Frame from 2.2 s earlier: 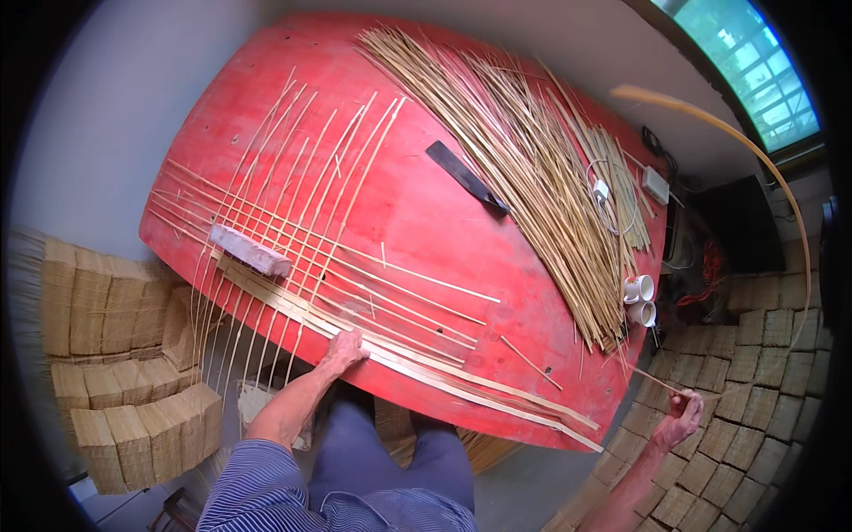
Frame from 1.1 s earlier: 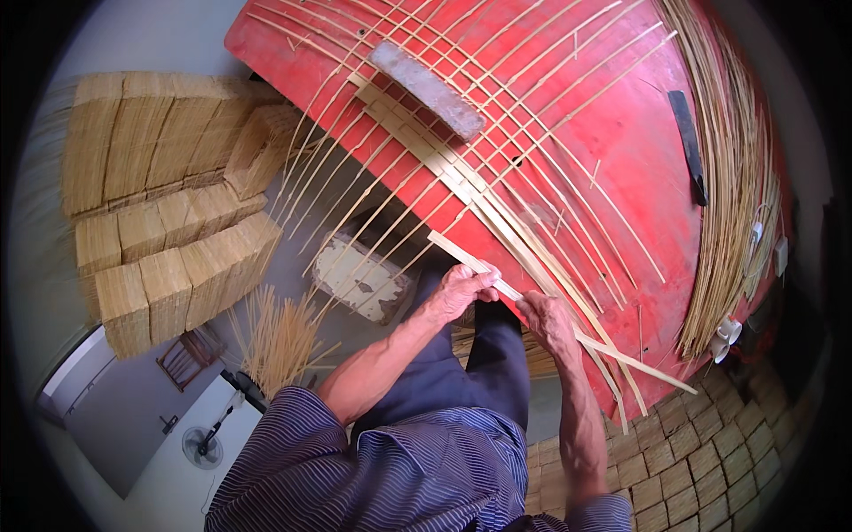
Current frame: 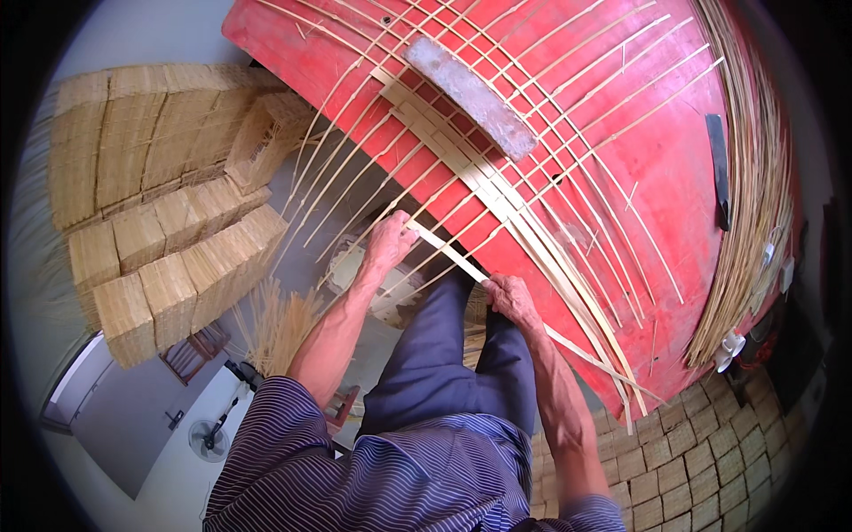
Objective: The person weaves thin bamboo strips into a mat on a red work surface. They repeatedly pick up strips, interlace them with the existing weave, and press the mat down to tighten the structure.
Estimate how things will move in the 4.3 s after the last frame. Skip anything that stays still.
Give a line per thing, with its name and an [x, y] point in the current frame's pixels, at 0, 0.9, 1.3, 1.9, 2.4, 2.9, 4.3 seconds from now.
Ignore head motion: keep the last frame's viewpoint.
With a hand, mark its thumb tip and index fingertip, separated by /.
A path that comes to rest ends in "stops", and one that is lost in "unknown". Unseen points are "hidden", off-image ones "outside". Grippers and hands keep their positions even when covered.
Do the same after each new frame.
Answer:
long flat bamboo strip: [513, 299] [508, 292] [505, 292] [498, 294] [496, 292] [510, 272] [506, 243]
left hand: [415, 232]/[408, 220] [391, 197]/[381, 189] [378, 184]/[378, 185] [372, 174]/[369, 175] [378, 164]/[376, 164] [385, 152]/[380, 152] [390, 141]/[391, 141]
right hand: [486, 281]/[490, 293] [496, 284]/[498, 293] [491, 279]/[495, 291] [483, 287]/[486, 288] [484, 287]/[485, 285] [501, 265]/[509, 270] [471, 207]/[483, 200]

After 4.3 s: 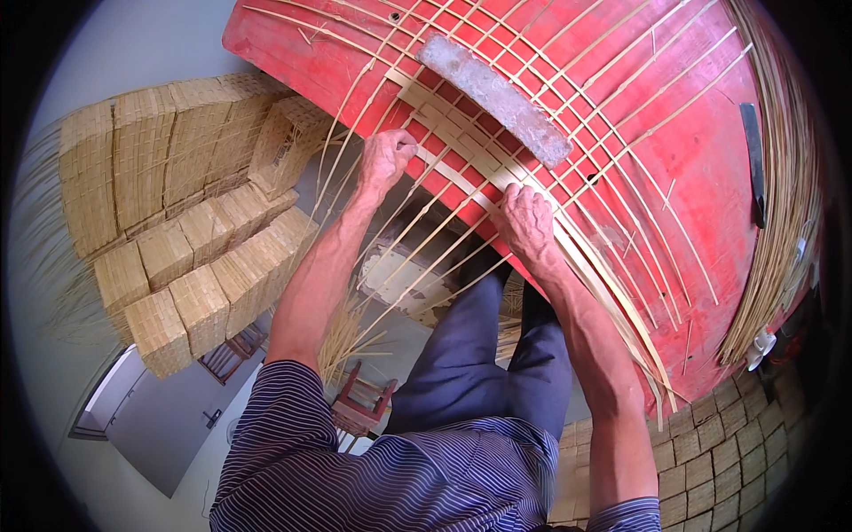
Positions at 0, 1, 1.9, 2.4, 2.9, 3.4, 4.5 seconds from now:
long flat bamboo strip: [539, 247] [558, 256] [568, 269] [563, 268] [559, 279] [547, 298] [590, 298]
left hand: [413, 147]/[413, 145] [433, 150]/[425, 138] [523, 226]/[511, 216] [522, 223]/[511, 212] [527, 225]/[517, 214] [528, 228]/[518, 217] [571, 280]/[568, 272]
right hand: [502, 210]/[514, 202] [557, 250]/[568, 237] [572, 283]/[581, 284] [556, 263]/[560, 271] [535, 246]/[529, 255] [528, 241]/[519, 251] [594, 305]/[597, 312]

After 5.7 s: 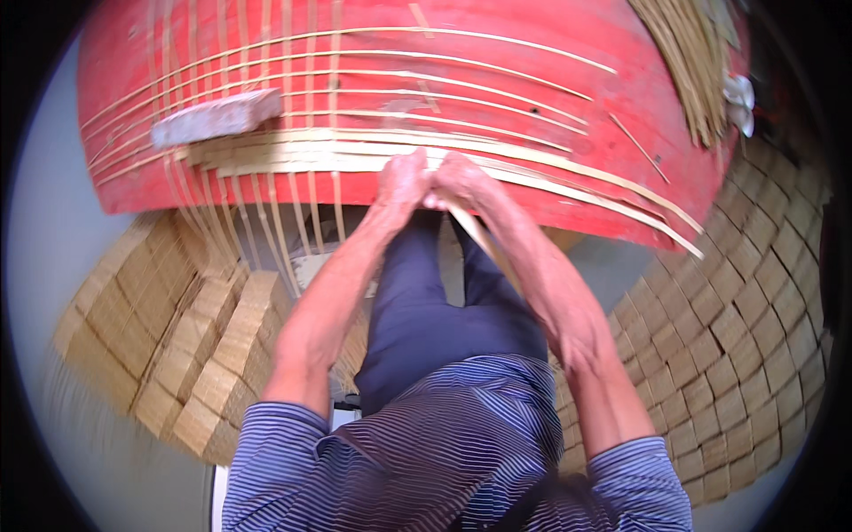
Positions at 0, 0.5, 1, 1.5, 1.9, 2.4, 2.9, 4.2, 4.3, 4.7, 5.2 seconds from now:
long flat bamboo strip: [459, 213] [482, 210] [500, 180] [497, 183] [496, 182] [497, 179] [504, 181] [468, 176] [453, 166] [425, 155] [430, 155]
left hand: [424, 172]/[419, 168] [415, 173]/[404, 171] [418, 174]/[395, 174] [416, 174]/[392, 175] [416, 174]/[392, 175] [412, 170]/[390, 174] [410, 170]/[386, 172] [413, 174]/[393, 173] [426, 172]/[402, 168] [416, 188]/[397, 181] [354, 183]/[332, 187]
right hand: [421, 183]/[425, 193] [529, 222]/[527, 235] [606, 211]/[609, 217] [605, 209]/[607, 214] [604, 208]/[604, 212] [608, 212]/[607, 214] [646, 224]/[646, 228] [648, 219]/[648, 206] [656, 226]/[658, 214] [582, 214]/[585, 213] [355, 147]/[367, 155]

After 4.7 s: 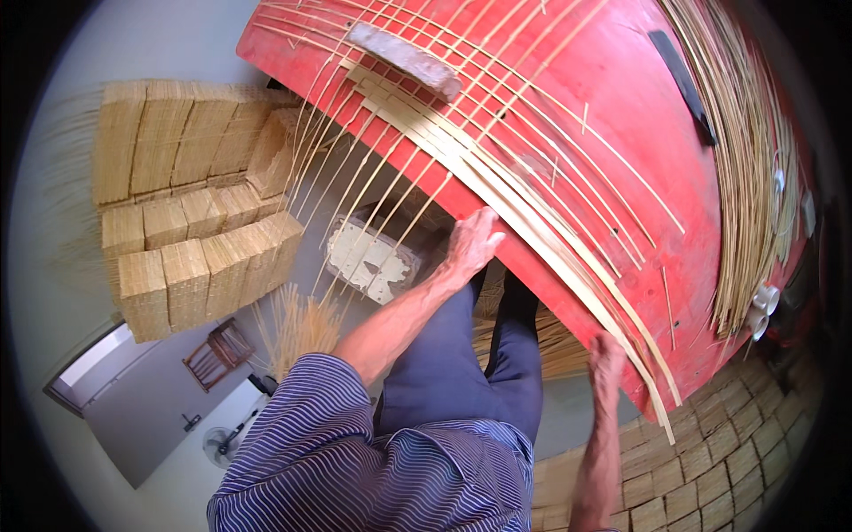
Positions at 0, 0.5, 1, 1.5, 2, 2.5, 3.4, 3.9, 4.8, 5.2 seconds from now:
long flat bamboo strip: [516, 219] [524, 220] [520, 221] [526, 224] [526, 228] [527, 231] [522, 220] [522, 220] [489, 181] [515, 170]
left hand: [502, 233]/[493, 217] [458, 195]/[442, 184] [453, 190]/[442, 186] [448, 191]/[441, 187] [444, 186]/[439, 187] [443, 188]/[438, 188] [429, 250]/[429, 245] [400, 178]/[413, 163] [338, 136]/[380, 107] [347, 92]/[381, 85]
right hand: [602, 340]/[603, 342] [483, 170]/[484, 183] [478, 168]/[482, 185] [476, 174]/[483, 187] [475, 173]/[482, 186] [476, 172]/[482, 186] [486, 212]/[490, 186] [475, 205]/[475, 155] [468, 165]/[467, 144] [474, 146]/[473, 145]

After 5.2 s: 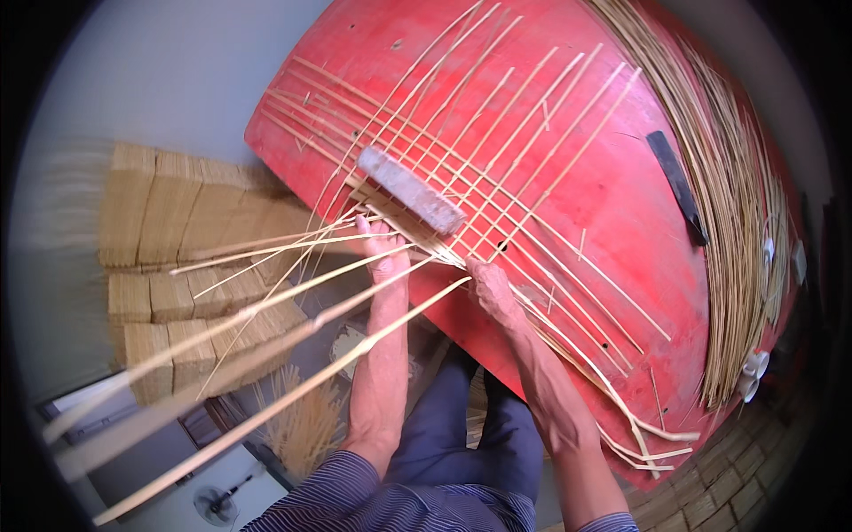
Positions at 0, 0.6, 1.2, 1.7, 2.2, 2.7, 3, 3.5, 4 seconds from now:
long flat bamboo strip: [513, 303] [530, 324] [512, 310] [538, 336] [510, 328] [518, 337] [508, 330] [505, 327] [521, 341]
partly woven bamboo mat: [429, 239] [447, 234] [436, 225] [459, 250] [478, 217] [479, 220] [483, 214] [478, 213] [491, 223]
left hand: [355, 219]/[387, 207] [381, 218]/[386, 213] [488, 378]/[484, 376] [604, 356]/[598, 354] [540, 336]/[538, 338] [544, 340]/[547, 334] [546, 330]/[545, 322] [523, 316]/[524, 308] [522, 320]/[526, 312]
right hand: [474, 274]/[473, 272] [467, 274]/[467, 271] [458, 276]/[456, 271] [471, 285]/[473, 282] [559, 350]/[540, 349] [552, 352]/[542, 345] [544, 345]/[533, 346] [539, 338]/[533, 339] [548, 340]/[548, 333]

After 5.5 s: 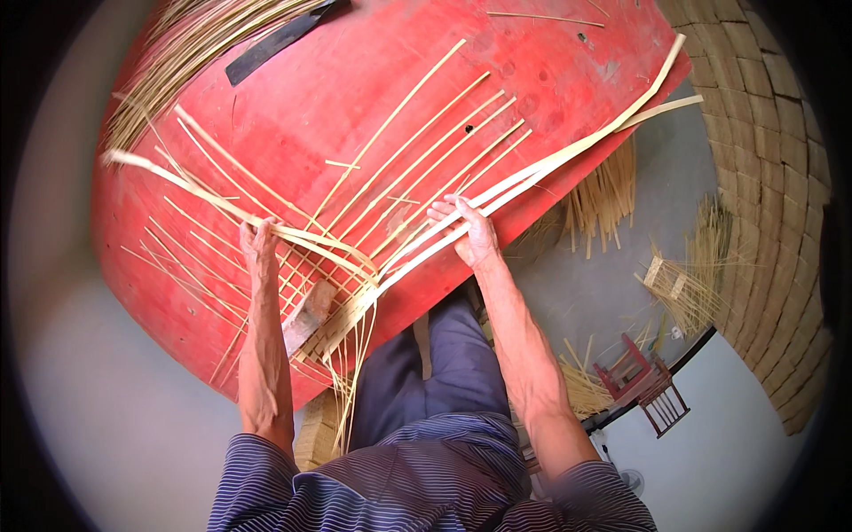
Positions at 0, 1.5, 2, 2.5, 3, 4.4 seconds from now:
long flat bamboo strip: [446, 242] [439, 245] [443, 240] [382, 217] [393, 208] [237, 235]
partly woven bamboo mat: [341, 298] [315, 290] [326, 287] [325, 296] [326, 292] [333, 307]
left hand: [264, 219]/[260, 214] [376, 287]/[373, 285] [383, 303]/[377, 294] [374, 295]/[370, 288] [362, 295]/[360, 291] [346, 279]/[335, 258]
right hand: [461, 198]/[448, 197] [454, 210]/[445, 208] [463, 199]/[459, 198] [477, 57]/[486, 56] [387, 312]/[390, 282] [369, 306]/[372, 282]

